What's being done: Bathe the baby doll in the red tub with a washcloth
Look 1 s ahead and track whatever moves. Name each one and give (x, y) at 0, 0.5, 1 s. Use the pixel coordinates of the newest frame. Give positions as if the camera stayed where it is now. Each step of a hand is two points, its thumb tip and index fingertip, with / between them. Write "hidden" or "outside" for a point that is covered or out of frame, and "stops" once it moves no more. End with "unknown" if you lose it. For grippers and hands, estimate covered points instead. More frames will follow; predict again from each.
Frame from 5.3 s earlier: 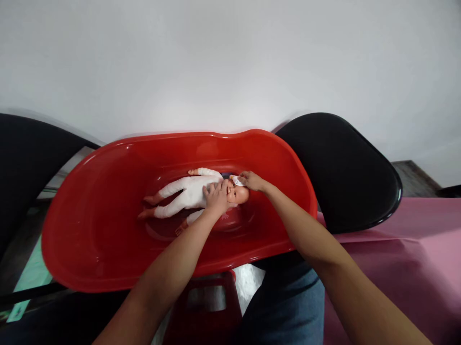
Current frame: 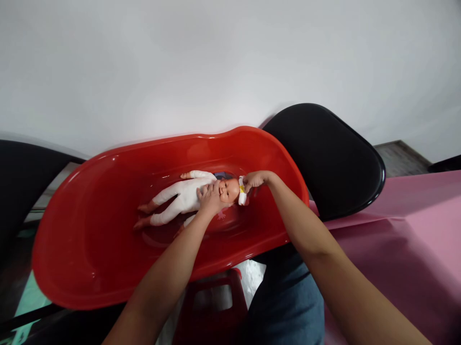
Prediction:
right hand: (269, 200)/(251, 187) (265, 210)/(249, 200) unknown

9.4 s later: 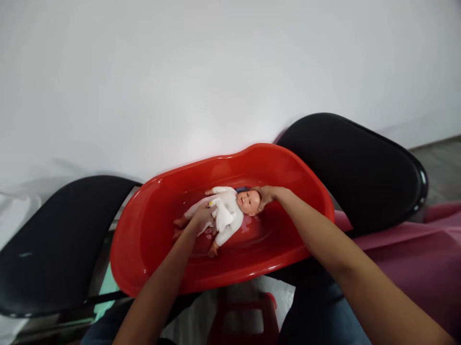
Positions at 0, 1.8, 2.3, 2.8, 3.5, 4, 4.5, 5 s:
white washcloth with yellow print: hidden (228, 196) (213, 204) (220, 198) (232, 195) (230, 197) (232, 208) (219, 198)
right hand: (253, 201)/(250, 190) (227, 202)/(228, 199) (216, 215)/(213, 214) unknown

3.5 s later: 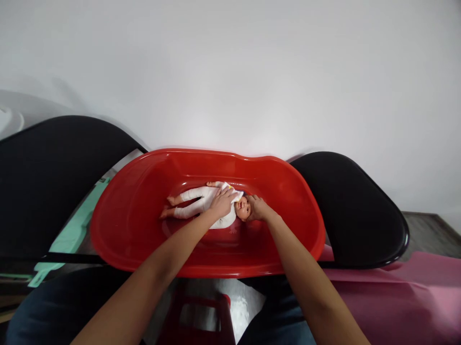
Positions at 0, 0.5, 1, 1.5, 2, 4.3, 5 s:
white washcloth with yellow print: (232, 195) (229, 195) (228, 206) (220, 193) (231, 196) hidden (231, 195)
left hand: (230, 200)/(237, 192) (226, 207)/(235, 201) (222, 221)/(233, 220) (219, 206)/(230, 197) (230, 204)/(237, 197) unknown

